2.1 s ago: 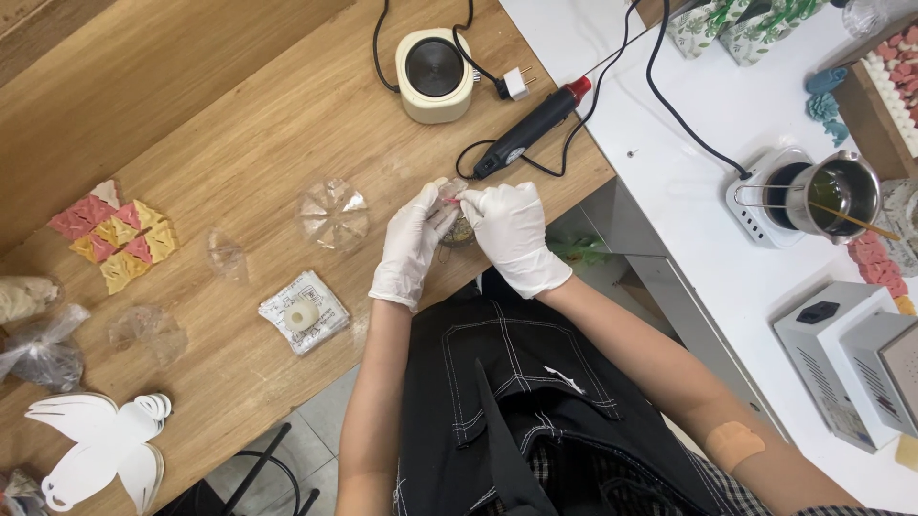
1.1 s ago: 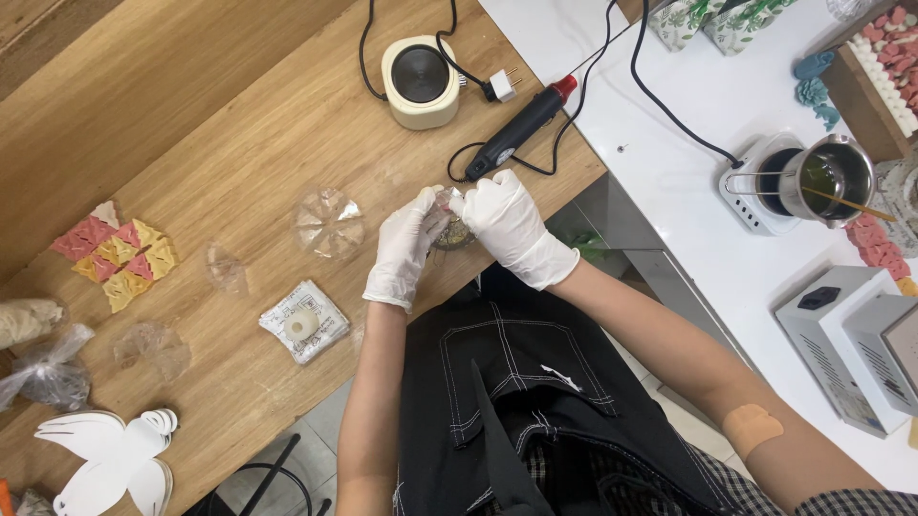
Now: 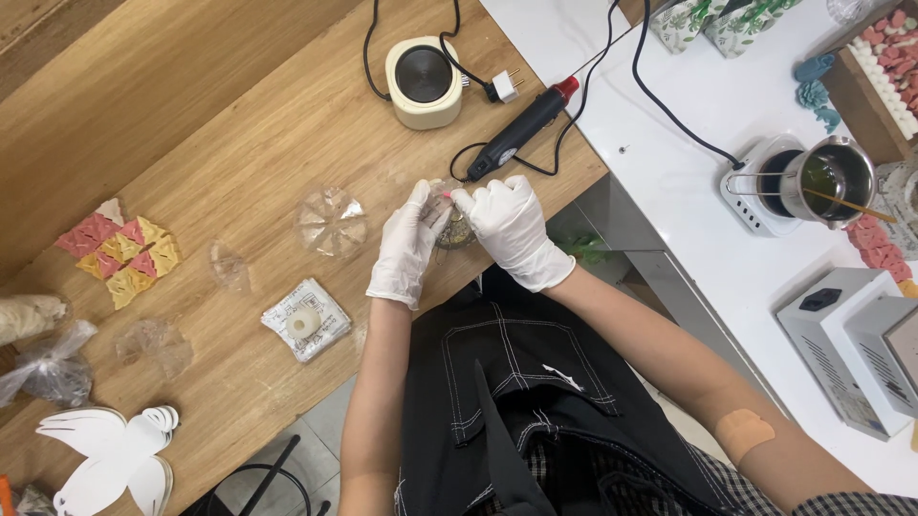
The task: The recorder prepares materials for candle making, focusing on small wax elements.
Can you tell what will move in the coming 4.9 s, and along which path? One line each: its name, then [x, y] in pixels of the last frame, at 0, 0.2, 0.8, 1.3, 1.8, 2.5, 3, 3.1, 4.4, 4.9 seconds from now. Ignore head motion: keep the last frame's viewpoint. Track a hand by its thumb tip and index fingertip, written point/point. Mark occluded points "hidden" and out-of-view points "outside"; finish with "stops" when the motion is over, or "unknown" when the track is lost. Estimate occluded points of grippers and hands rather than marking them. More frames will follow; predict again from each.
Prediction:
pink plastic scraper tool: [446, 195] [444, 197] [450, 188] [446, 194] [446, 194] [440, 201] [467, 216] [469, 218] [447, 205] [451, 195]
right hand: [467, 204]/[460, 190] [470, 205]/[456, 189] [466, 198]/[463, 189] [469, 204]/[459, 190] [463, 202]/[457, 189] [460, 210]/[451, 199] [475, 224]/[474, 214] [482, 226]/[477, 216] [465, 215]/[457, 201] [470, 203]/[464, 194]

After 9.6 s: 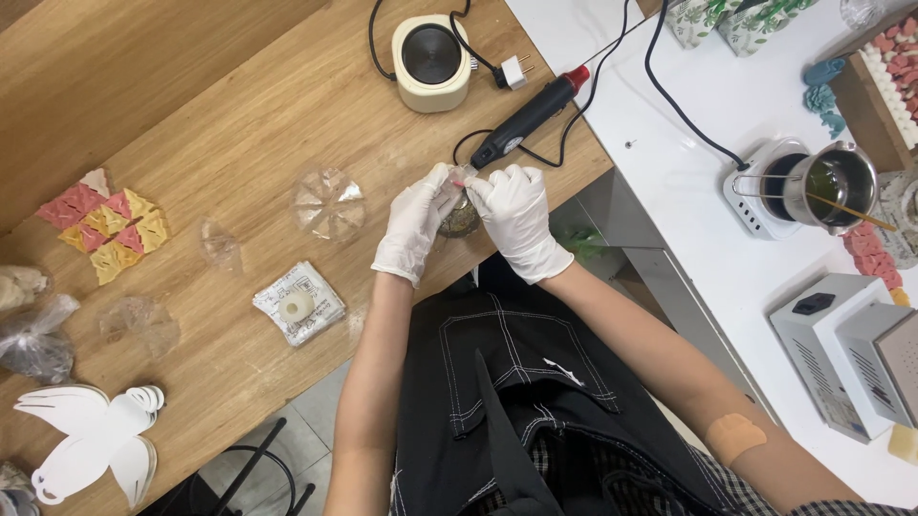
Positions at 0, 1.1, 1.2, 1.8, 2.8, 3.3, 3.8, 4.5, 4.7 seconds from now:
pink plastic scraper tool: [460, 183] [455, 191] [460, 192] [476, 198] [493, 180] [473, 185] [435, 206] [435, 208] [423, 223]
clear plastic wedge mold: [456, 179] [457, 178] [460, 177] [434, 186] [201, 263] hidden hidden [214, 250] [214, 250]
left hand: [439, 167]/[447, 172] [440, 173]/[449, 165] [441, 172]/[450, 164] [411, 173]/[438, 165] [209, 251]/[197, 251] [258, 213]/[255, 208] [254, 215]/[257, 208] [192, 376]/[142, 383] [215, 353]/[139, 360]
right hand: [470, 189]/[471, 181] [471, 200]/[465, 193] [468, 200]/[475, 197] [489, 202]/[489, 197] [512, 191]/[505, 180] [493, 188]/[485, 175] [458, 210]/[445, 200] [459, 213]/[451, 193] [445, 227]/[434, 208]

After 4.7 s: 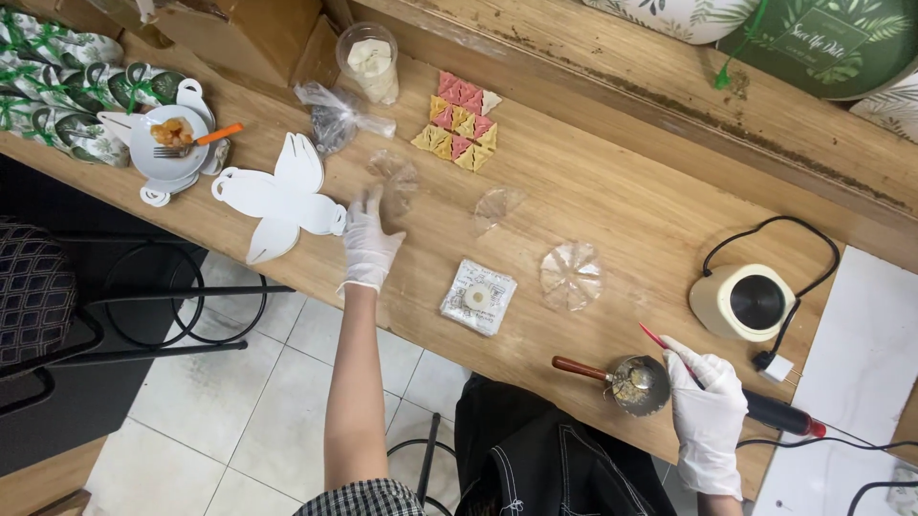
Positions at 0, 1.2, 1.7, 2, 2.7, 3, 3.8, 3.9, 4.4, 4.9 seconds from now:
pink plastic scraper tool: [654, 337] [658, 335] [667, 344] [670, 343] [646, 340] [633, 342] [666, 346] [687, 350] [716, 370] [734, 377]
clear plastic wedge mold: [376, 201] [624, 301] [594, 289] [489, 254] [472, 224] [487, 216] stops
clear plastic wedge mold: [397, 199] [397, 199] [397, 199] [397, 199] [397, 199] [395, 213] [632, 293] [665, 314] [674, 339] [669, 346]
left hand: [400, 233]/[373, 187] [622, 325]/[603, 288] [598, 314]/[582, 272] [502, 261]/[476, 238] [492, 243]/[451, 219] [418, 218]/[381, 206] [646, 301]/[650, 254] [678, 321]/[691, 269] [692, 356]/[694, 324] [666, 297]/[701, 325]
right hand: [667, 358]/[676, 340] [673, 355]/[666, 340] [681, 362]/[677, 347] [683, 361]/[681, 347] [657, 359]/[657, 346] [647, 360]/[646, 347] [689, 367]/[679, 349] [707, 372]/[695, 351] [728, 392]/[725, 376] [739, 392]/[740, 376]

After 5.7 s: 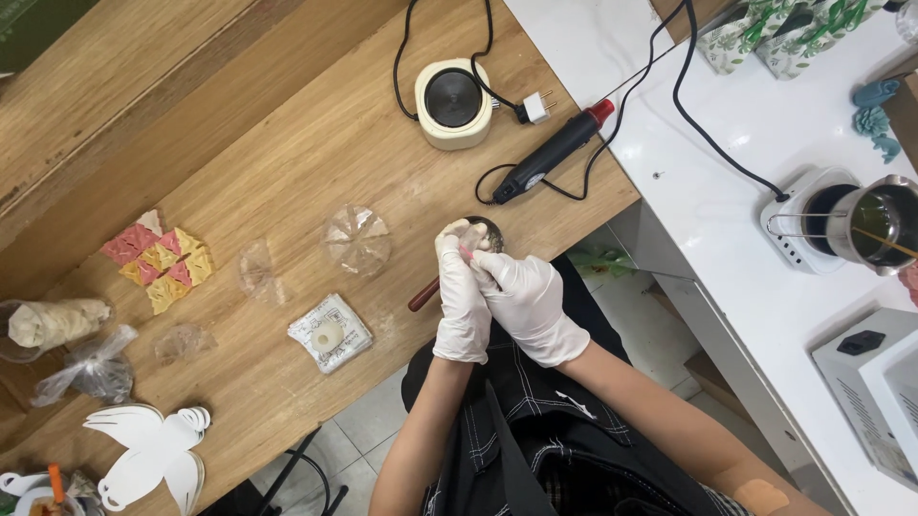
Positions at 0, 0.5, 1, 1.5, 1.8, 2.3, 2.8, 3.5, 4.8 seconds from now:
pink plastic scraper tool: [468, 254] [472, 256] [488, 252] [477, 238] [475, 241] [481, 253] [489, 240] [526, 252] [500, 253]
clear plastic wedge mold: [470, 241] [470, 248] [459, 249] [463, 238] [465, 234] [470, 230] [445, 238] [340, 279] [295, 294]
left hand: [445, 236]/[466, 225] [440, 245]/[467, 236] [432, 238]/[441, 218] [463, 241]/[459, 212] [466, 243]/[460, 210] [472, 244]/[471, 211] [426, 228]/[449, 213] [368, 282]/[341, 262] [336, 276]/[269, 299]
right hand: [470, 268]/[477, 264] [476, 264]/[484, 261] [489, 253]/[498, 251] [483, 244]/[488, 240] [481, 246]/[481, 242] [476, 254]/[479, 252] [500, 237]/[500, 237] [528, 255]/[530, 244] [500, 253]/[504, 238]

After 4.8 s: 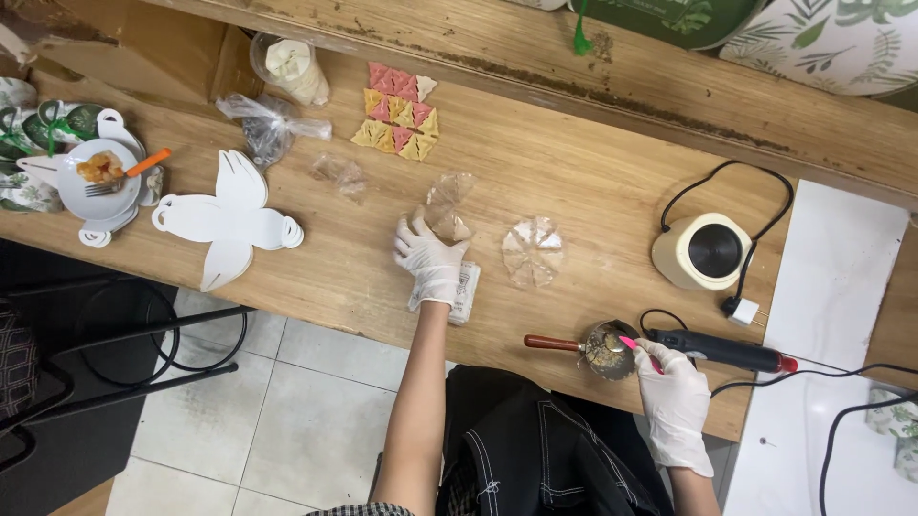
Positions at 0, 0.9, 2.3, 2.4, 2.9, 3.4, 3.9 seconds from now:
pink plastic scraper tool: [634, 348] [621, 326] [678, 333] [676, 340] [659, 338] [654, 334] [660, 341]
clear plastic wedge mold: [354, 186] [437, 237] [558, 279] [524, 248] [462, 210] [469, 217] [476, 225]
left hand: [473, 239]/[418, 208] [452, 246]/[425, 227] [579, 297]/[574, 258] [536, 266]/[521, 231] [483, 223]/[466, 193] [481, 232]/[463, 202] [373, 205]/[351, 181]
right hand: [638, 349]/[645, 340] [633, 335]/[630, 326] [684, 346]/[685, 333] [685, 353]/[683, 340] [668, 350]/[664, 339] [664, 345]/[660, 334] [670, 350]/[667, 339]

